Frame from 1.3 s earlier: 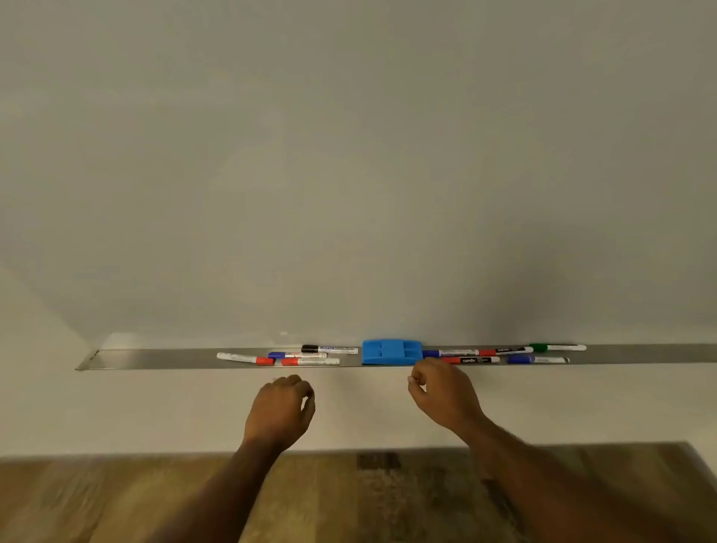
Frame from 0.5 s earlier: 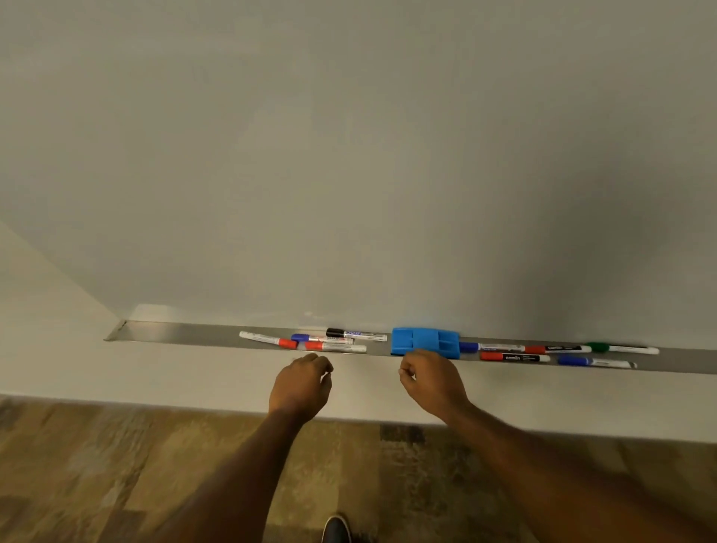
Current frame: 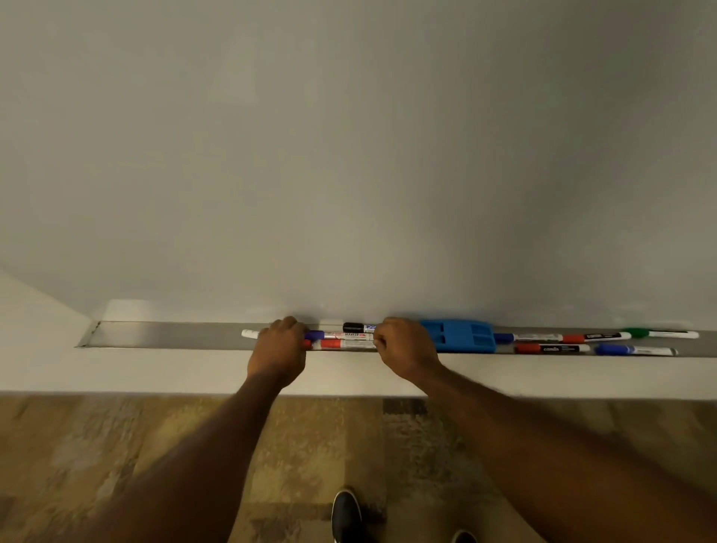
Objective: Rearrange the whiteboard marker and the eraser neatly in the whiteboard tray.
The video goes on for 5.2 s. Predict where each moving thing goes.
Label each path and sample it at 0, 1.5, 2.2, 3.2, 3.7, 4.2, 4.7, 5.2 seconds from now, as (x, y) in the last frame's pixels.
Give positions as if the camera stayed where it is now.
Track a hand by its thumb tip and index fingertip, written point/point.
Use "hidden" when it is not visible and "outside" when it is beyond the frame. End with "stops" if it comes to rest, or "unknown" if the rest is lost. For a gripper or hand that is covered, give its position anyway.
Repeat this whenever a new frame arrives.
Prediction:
white marker with red cap: (272, 337) (286, 344) (301, 332) (343, 345) (352, 348) (343, 342) stops
white marker with red cap: (351, 344) (347, 346) (361, 333) (378, 322) (382, 324) (368, 328) (365, 325) (376, 327)
left hand: (300, 341)/(305, 332) (288, 339)/(297, 333) (298, 338)/(308, 327) (345, 344)/(354, 331) (349, 344)/(359, 337) (309, 338)/(307, 326) (317, 344)/(323, 338) (317, 345)/(322, 335)
right hand: (374, 336)/(378, 338) (364, 343)/(362, 336) (372, 342)/(370, 332) (385, 332)/(385, 326) (391, 333)/(390, 327) (371, 336)/(374, 325) (369, 333)/(371, 323) (376, 337)/(383, 325)

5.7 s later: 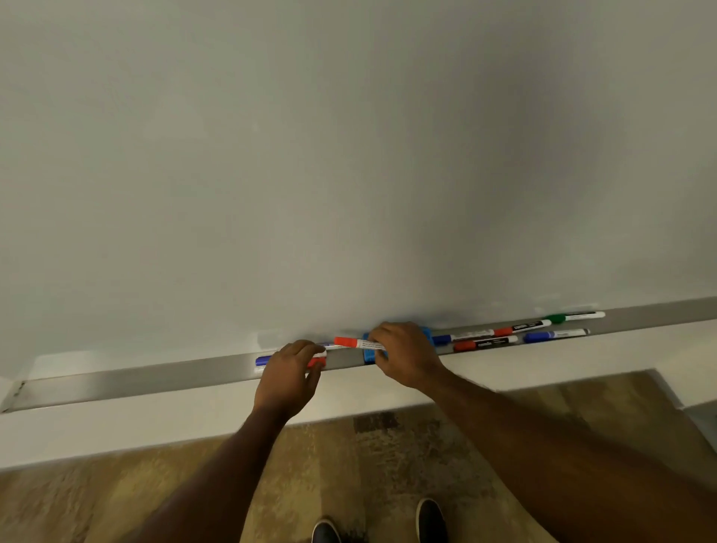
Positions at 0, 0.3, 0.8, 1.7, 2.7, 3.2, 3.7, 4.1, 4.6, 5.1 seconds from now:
white marker with red cap: (364, 344) (431, 332) (463, 328) (463, 329) (468, 328) (468, 328) (468, 328) (467, 327) (462, 328) (472, 327)
black-labelled marker with red cap: (485, 343) (485, 343) (485, 343) (481, 342) (483, 338) (498, 335) stops
left hand: (320, 363)/(322, 350) (369, 352)/(371, 338) (421, 348)/(420, 334) (454, 354)/(450, 332) (455, 356)/(457, 333) (456, 344)/(452, 342) (449, 346)/(445, 346) (451, 341)/(451, 331) (452, 343)/(448, 339) (454, 339)/(455, 339)
right hand: (369, 351)/(369, 335) (440, 339)/(436, 326) (466, 340)/(471, 329) (470, 343)/(470, 331) (474, 353)/(475, 338) (506, 334)/(504, 335) (499, 343)/(499, 343) (484, 340)/(482, 327) (474, 341)/(471, 337) (502, 332)/(498, 333)

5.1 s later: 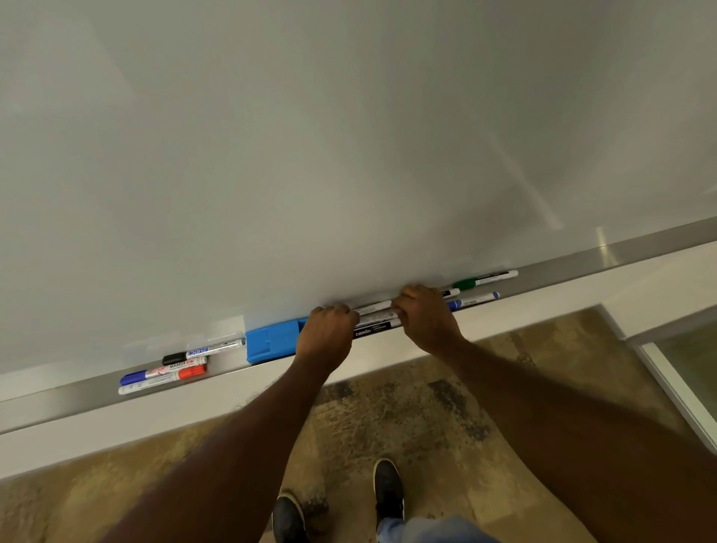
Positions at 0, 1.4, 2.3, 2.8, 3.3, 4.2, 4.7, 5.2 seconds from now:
black-labelled marker with red cap: (444, 294) (436, 296) (431, 298) (432, 298) (427, 307) stops
white marker with blue cap: (468, 301) (468, 301) (439, 313) stops
white marker with green cap: (486, 279) (486, 279) (486, 279) (486, 279) (486, 279) (478, 282) (462, 285) (435, 294)
left hand: (347, 324)/(350, 323) (402, 311)/(406, 306) (417, 315)/(412, 310) (404, 305)/(405, 304) (400, 314)/(402, 313) (421, 300)/(422, 301) (436, 297)/(433, 288) (418, 298)/(419, 292)
right hand: (400, 310)/(397, 310) (458, 299)/(459, 299) (431, 310)/(428, 307) (456, 292)/(445, 289) (450, 300)/(436, 299) (483, 285)/(478, 281) (467, 286)/(463, 284) (455, 295)/(451, 287)

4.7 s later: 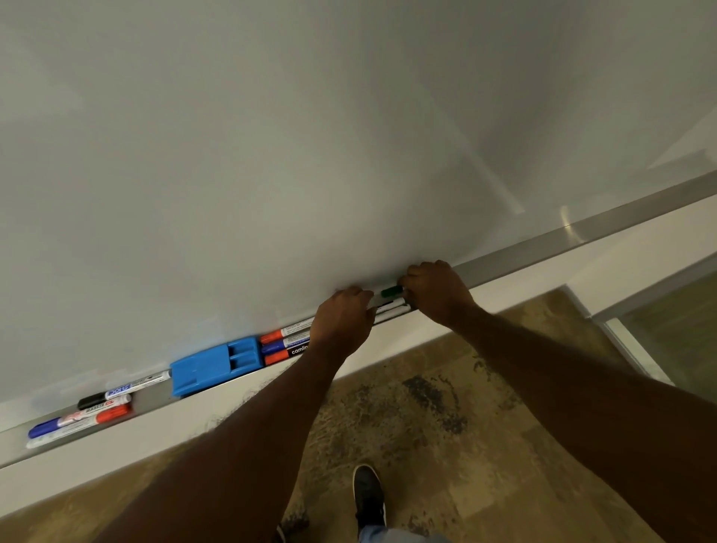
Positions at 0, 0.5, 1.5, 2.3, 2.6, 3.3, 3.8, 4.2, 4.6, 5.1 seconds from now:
blue whiteboard eraser: (216, 365) (216, 365) (216, 365) (216, 365) (214, 365) (180, 373) (33, 417) outside outside outside
white marker with green cap: (408, 287) (379, 299) stops
left hand: (374, 305)/(371, 295) (355, 307)/(358, 300) (350, 322)/(347, 314) (198, 370)/(188, 359) (193, 379)/(181, 375) (182, 391)/(162, 388) (31, 438)/(10, 437) outside outside outside
right hand: (407, 288)/(404, 286) (395, 300)/(391, 291) (402, 302)/(390, 296) (251, 356)/(253, 348) (217, 377)/(231, 357) (186, 387)/(198, 360) (46, 438)/(64, 404) outside outside outside

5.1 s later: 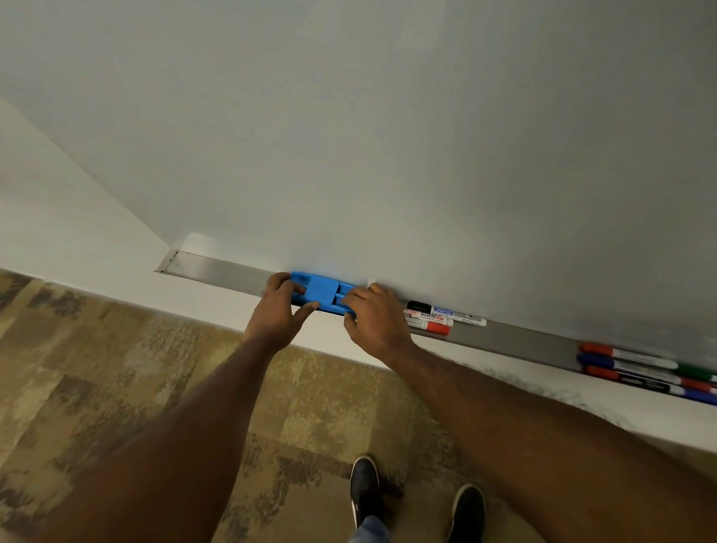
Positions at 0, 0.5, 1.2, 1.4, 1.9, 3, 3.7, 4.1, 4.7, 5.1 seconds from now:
white marker with red cap: (417, 324) (417, 324) (417, 324) (412, 326) (413, 326) (414, 325) (418, 324) (409, 325) (426, 329) (498, 327)
white marker with blue cap: (419, 316) (419, 316) (419, 316) (419, 316) (419, 316) (419, 316) (419, 316) (424, 318) (467, 331) (543, 350)
left hand: (317, 305)/(300, 291) (375, 315)/(371, 311) (403, 314)/(408, 312) (402, 312)/(403, 311) (396, 312)/(397, 308) (396, 322)/(399, 311) (405, 322)/(406, 309) (394, 321)/(398, 307) (409, 323)/(411, 312) (477, 325)/(474, 312)
right hand: (348, 312)/(345, 300) (417, 317)/(415, 316) (431, 316)/(429, 317) (432, 317)/(431, 316) (430, 316)/(426, 313) (452, 330)/(459, 335) (450, 331)/(446, 333) (454, 325)/(451, 323) (490, 336)/(486, 333) (575, 358)/(571, 355)

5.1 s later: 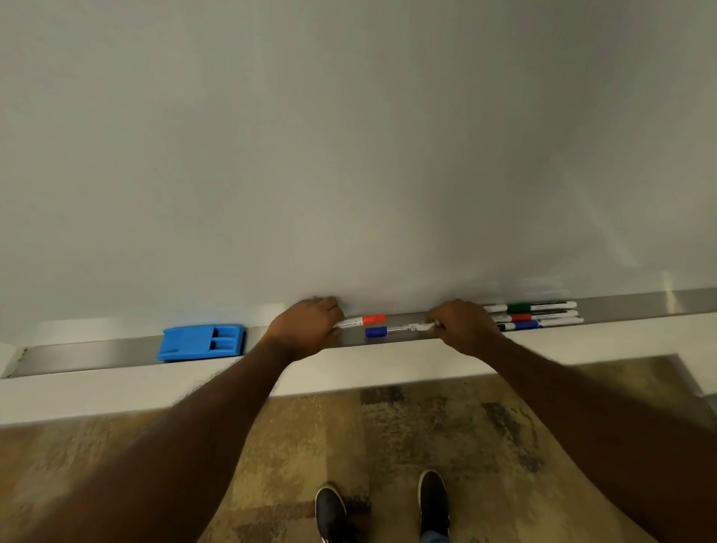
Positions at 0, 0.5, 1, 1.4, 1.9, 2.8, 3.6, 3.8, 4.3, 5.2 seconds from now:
white marker with red cap: (352, 322) (389, 325) (409, 326) stops
white marker with blue cap: (400, 329) (406, 336) (417, 335) stops
white marker with black cap: (322, 323) (322, 323) (322, 323) (322, 323) (322, 323) (328, 323) (395, 312) (409, 317) stops
left hand: (343, 326)/(341, 315) (381, 328)/(379, 317) (391, 323)/(393, 317) (391, 325)/(395, 319) (391, 326)/(398, 322) (301, 332)/(298, 333) (357, 314)/(361, 312) (372, 314)/(375, 313) (373, 322)/(377, 323) (345, 328)/(349, 326)
right hand: (430, 327)/(429, 326) (432, 336)/(430, 329) (458, 325)/(454, 315) (459, 329)/(455, 320) (451, 331)/(448, 327) (352, 336)/(356, 340) (415, 325)/(421, 325) (425, 326)/(429, 320) (430, 327)/(433, 325) (413, 345)/(412, 341)

